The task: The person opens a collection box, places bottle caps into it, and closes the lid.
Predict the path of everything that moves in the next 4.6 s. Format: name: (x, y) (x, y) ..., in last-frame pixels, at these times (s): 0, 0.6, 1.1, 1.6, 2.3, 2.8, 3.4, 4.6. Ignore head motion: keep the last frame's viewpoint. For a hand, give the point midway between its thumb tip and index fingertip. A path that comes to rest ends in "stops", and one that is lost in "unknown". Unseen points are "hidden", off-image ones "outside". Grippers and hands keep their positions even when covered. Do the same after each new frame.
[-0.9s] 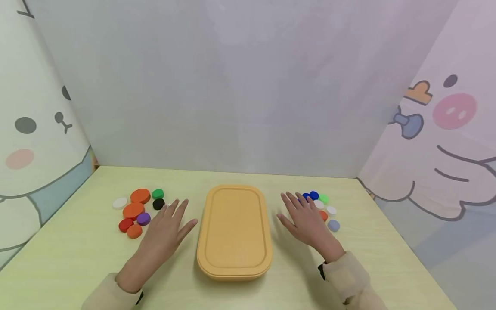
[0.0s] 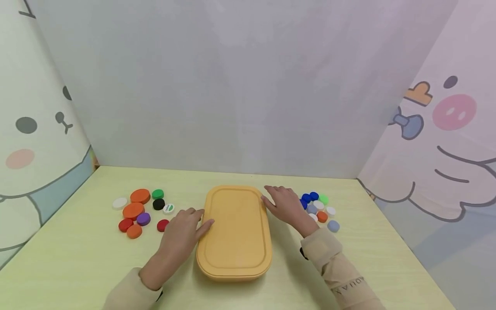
orange plastic box lid: (235, 229) (235, 230) (236, 230) (235, 230) (236, 225) (233, 213) (231, 193) (241, 159)
left hand: (206, 221) (205, 231) (205, 231) (205, 230) (204, 226) (202, 213) (204, 190) (223, 164)
right hand: (263, 195) (259, 202) (260, 203) (260, 203) (261, 191) (261, 180) (265, 167) (267, 150)

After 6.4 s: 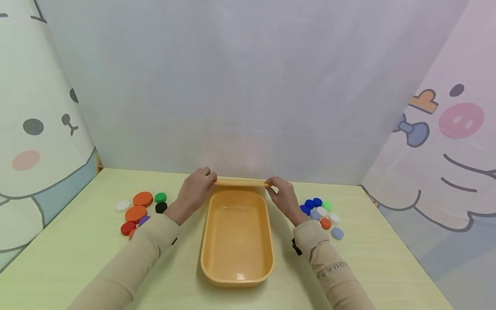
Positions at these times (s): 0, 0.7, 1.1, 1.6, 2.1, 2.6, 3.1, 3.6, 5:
orange plastic box lid: (241, 182) (241, 187) (239, 186) (239, 188) (238, 188) (237, 189) stops
orange plastic box: (238, 239) (238, 239) (240, 241) (237, 247) (235, 252) stops
left hand: (214, 185) (211, 191) (211, 196) (211, 198) (211, 201) (212, 202) (208, 202) (211, 207) (210, 216)
right hand: (267, 187) (267, 196) (266, 199) (265, 201) (264, 205) (264, 205) (265, 208) (264, 212) (292, 211)

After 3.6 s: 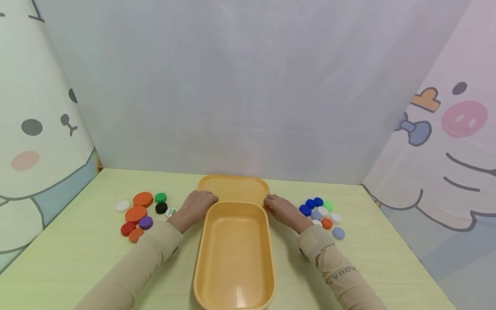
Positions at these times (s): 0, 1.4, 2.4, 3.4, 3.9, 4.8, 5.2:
white bottle cap: hidden hidden (301, 219) (301, 218) (295, 212) (259, 211) (248, 219)
left hand: (211, 208) (210, 216) (206, 228) stops
right hand: (265, 212) (293, 211) (305, 223) (302, 222) (297, 216) (259, 216) (248, 223)

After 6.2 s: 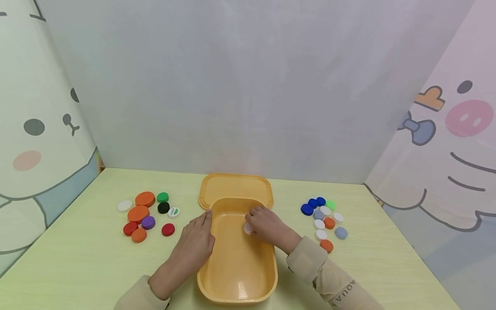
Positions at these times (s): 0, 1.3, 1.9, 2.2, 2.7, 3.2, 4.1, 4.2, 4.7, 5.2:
large dark blue bottle cap: (307, 209) hidden (306, 209) (306, 209) (306, 209) (306, 209) (305, 209) (305, 208) (294, 204) (274, 204)
right hand: (251, 229) (288, 208) (308, 213) (310, 213) (310, 213) (309, 213) (308, 211) (307, 211) (296, 208) (276, 209)

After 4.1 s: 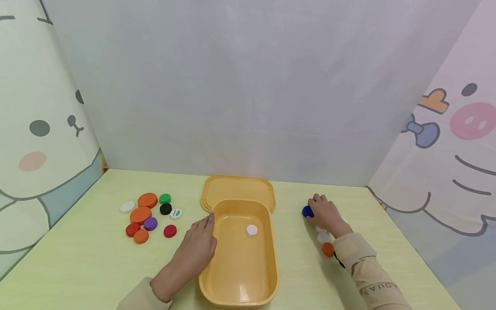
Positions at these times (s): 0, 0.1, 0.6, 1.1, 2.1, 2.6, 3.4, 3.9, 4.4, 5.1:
large dark blue bottle cap: (308, 211) (307, 210) (296, 206) (276, 206) (251, 242) (252, 247) stops
right hand: (310, 214) (309, 213) (298, 211) (278, 211) (251, 246) (252, 250) (252, 245) (267, 228) (295, 225) (324, 239)

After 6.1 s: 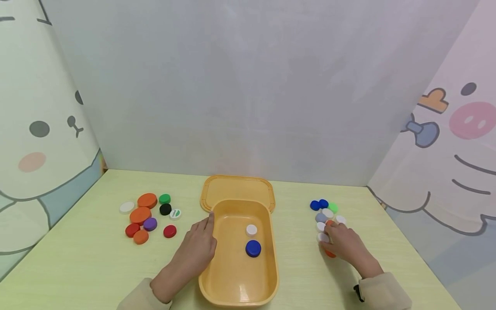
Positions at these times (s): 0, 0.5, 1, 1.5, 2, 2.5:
white bottle cap: (322, 237) (315, 231) (294, 223) (270, 220) (249, 230) (241, 238)
right hand: (326, 246) (318, 236) (297, 229) (271, 226) (251, 236) (243, 242)

